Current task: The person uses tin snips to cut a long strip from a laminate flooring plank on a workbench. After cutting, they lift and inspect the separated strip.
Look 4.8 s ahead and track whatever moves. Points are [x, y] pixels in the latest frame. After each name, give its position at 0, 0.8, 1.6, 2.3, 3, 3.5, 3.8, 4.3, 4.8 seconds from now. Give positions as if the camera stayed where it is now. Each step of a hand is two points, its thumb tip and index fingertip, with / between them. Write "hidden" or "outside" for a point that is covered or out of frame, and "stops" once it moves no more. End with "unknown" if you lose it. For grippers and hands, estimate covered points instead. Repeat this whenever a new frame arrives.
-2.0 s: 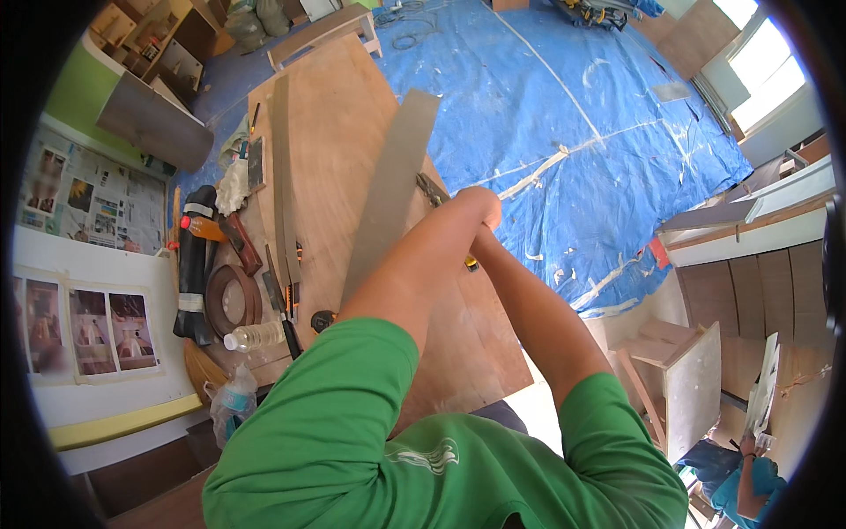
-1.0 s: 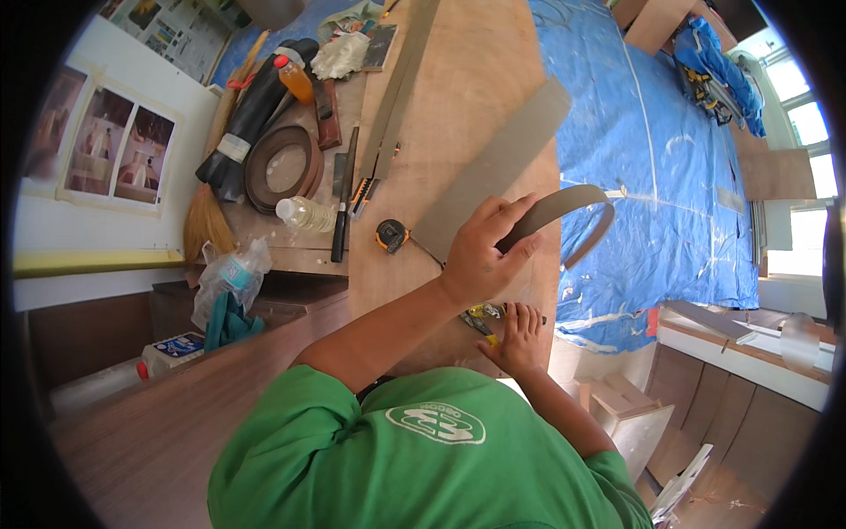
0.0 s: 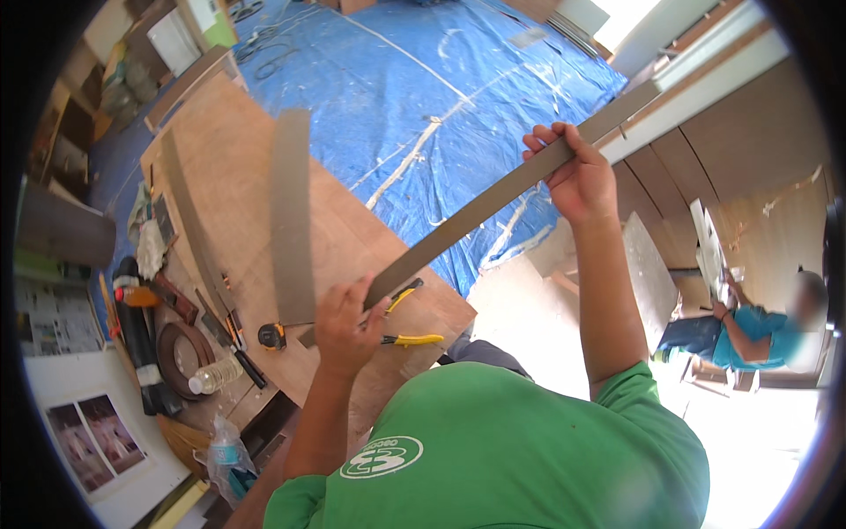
narrow brown laminate strip: [482, 208] [695, 200] [649, 105] outside [433, 15] [328, 116] [287, 142] [258, 197] [299, 189]
wide brown laminate plank: [291, 218] [291, 218] [291, 218] [291, 218] [291, 218] [291, 218] [291, 218] [291, 218] [307, 187]
left hand: [381, 300]/[368, 273] [580, 180]/[599, 154] [517, 127]/[506, 107] [489, 99]/[483, 108] [463, 28]/[456, 29] [361, 110]/[360, 113] [317, 134]/[319, 135] [272, 183]/[276, 184] [293, 187]/[298, 195]
right hand: [572, 127]/[553, 127] [738, 216]/[730, 205] [707, 99]/[691, 91] [554, 10]/[545, 19] [475, 43]/[459, 50] [455, 111]/[461, 113] [437, 96]/[443, 98] [319, 111]/[319, 114] [304, 119]/[303, 128]

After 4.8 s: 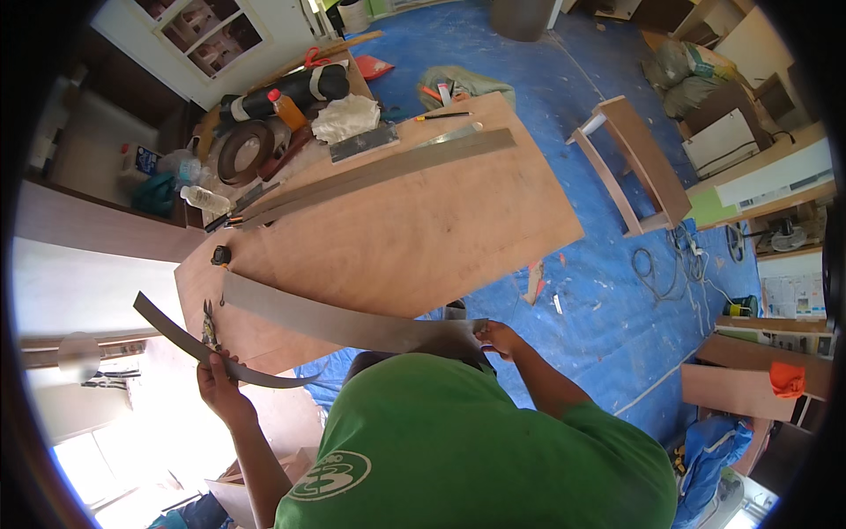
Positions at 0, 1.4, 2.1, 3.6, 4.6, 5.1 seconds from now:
narrow brown laminate strip: [211, 358] [281, 448] [234, 355] [672, 478] [707, 483] [724, 456]
wide brown laminate plank: [346, 327] [357, 255] stops
wooden sanding block with dark face: [364, 143] [358, 144] [423, 278] outside [667, 524] outside
left hand: [210, 356]/[217, 353] [296, 445]/[299, 450] [240, 365]/[251, 355] [693, 471]/[687, 457] [777, 452]/[766, 437] unknown
right hand: [472, 335]/[469, 327] [385, 149]/[379, 126] [494, 231]/[442, 219] [699, 498]/[724, 448] [661, 466]/[673, 428] [678, 494]/[682, 434]

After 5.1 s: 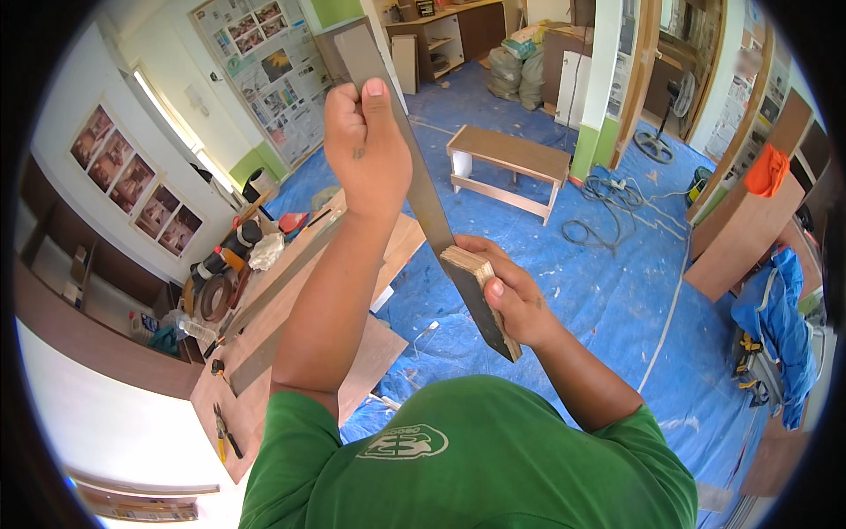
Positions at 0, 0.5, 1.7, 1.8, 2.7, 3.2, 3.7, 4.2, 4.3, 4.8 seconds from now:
narrow brown laminate strip: [423, 198] [438, 183] [467, 145] [469, 133] [469, 192] [444, 153] [435, 133] [455, 148] [478, 162] [485, 160]
wooden sanding block with dark face: [481, 302] [479, 282] [505, 234] [502, 277] [491, 330] [501, 287] [487, 271] [502, 266] [511, 214] [514, 194]
left hand: [374, 81]/[381, 99] [438, 193]/[442, 215] [475, 195]/[472, 201] [473, 188]/[469, 194] [453, 109]/[447, 123] [406, 60]/[407, 79] [418, 106]/[424, 122] [467, 190]/[468, 201] [486, 211]/[484, 219] [491, 207]/[490, 215]
right hand: [494, 281]/[457, 246] [490, 270]/[468, 239] [503, 189]/[498, 173] [503, 230]/[500, 207] [480, 282]/[482, 264] [497, 265]/[475, 249] [471, 260]/[465, 237] [497, 232]/[495, 210] [500, 176]/[496, 167] [507, 151]/[504, 149]

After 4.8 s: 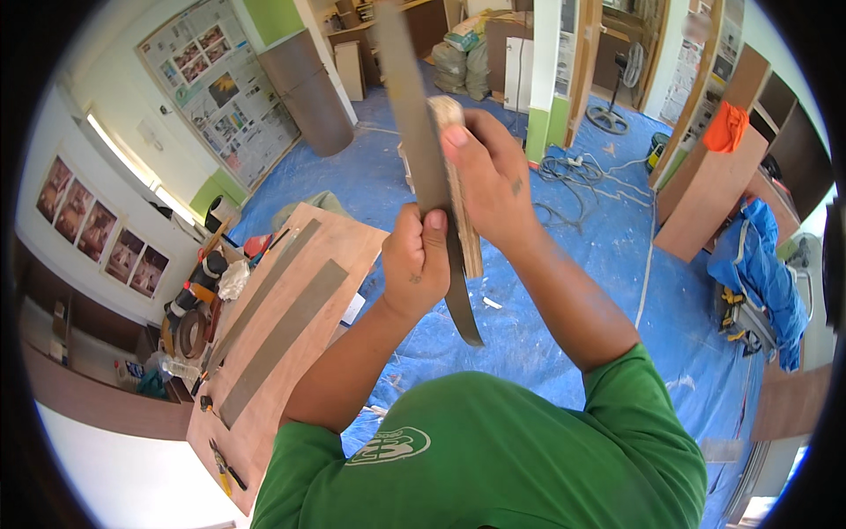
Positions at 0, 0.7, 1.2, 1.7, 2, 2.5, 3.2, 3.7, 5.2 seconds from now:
narrow brown laminate strip: [426, 159] [391, 175] [366, 158] [364, 162] [422, 171] [436, 154] [377, 154] [386, 149] [349, 137]
wooden sanding block with dark face: [457, 189] [469, 303] [460, 291] [476, 263] [459, 210] [472, 195] [514, 290] [472, 288] [497, 286]
left hand: [436, 206]/[438, 213] [365, 124]/[371, 143] [327, 112]/[343, 133] [375, 186]/[387, 205] [435, 220]/[437, 232] [438, 212]/[437, 225] [360, 121]/[367, 146] [399, 175]/[412, 194] [360, 150]/[365, 173]
right hand: [443, 148]/[443, 145] [450, 267]/[453, 256] [438, 271]/[435, 258] [461, 240]/[455, 223] [435, 159]/[444, 164] [444, 149]/[451, 145] [492, 251]/[464, 250] [451, 269]/[443, 247] [486, 250]/[482, 250]

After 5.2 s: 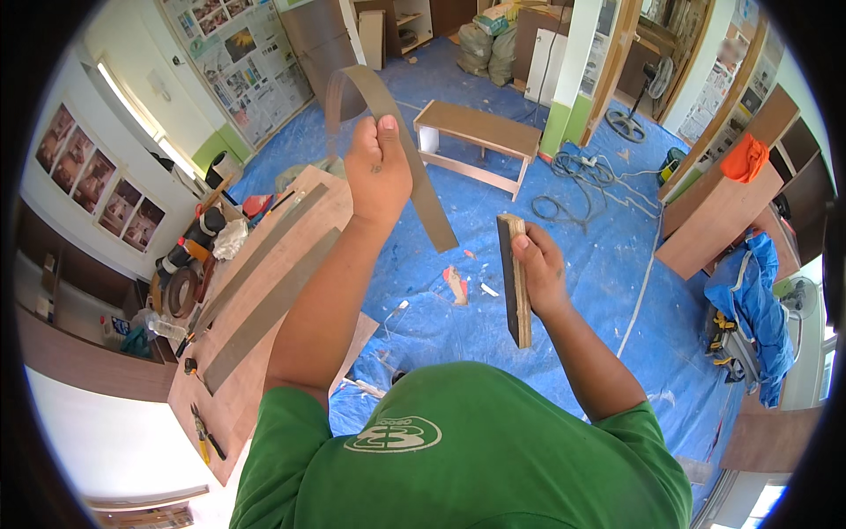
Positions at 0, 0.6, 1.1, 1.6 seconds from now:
narrow brown laminate strip: [379, 102] [377, 95] [314, 96] [410, 87]
wooden sanding block with dark face: [514, 280] [474, 295] [522, 309] [518, 300]
left hand: [390, 118]/[391, 144] [388, 126]/[391, 143] [300, 108]/[312, 127] [377, 106]/[385, 142]
right hand: [509, 241]/[502, 241] [460, 254]/[464, 246] [520, 270]/[513, 276] [526, 255]/[506, 267]

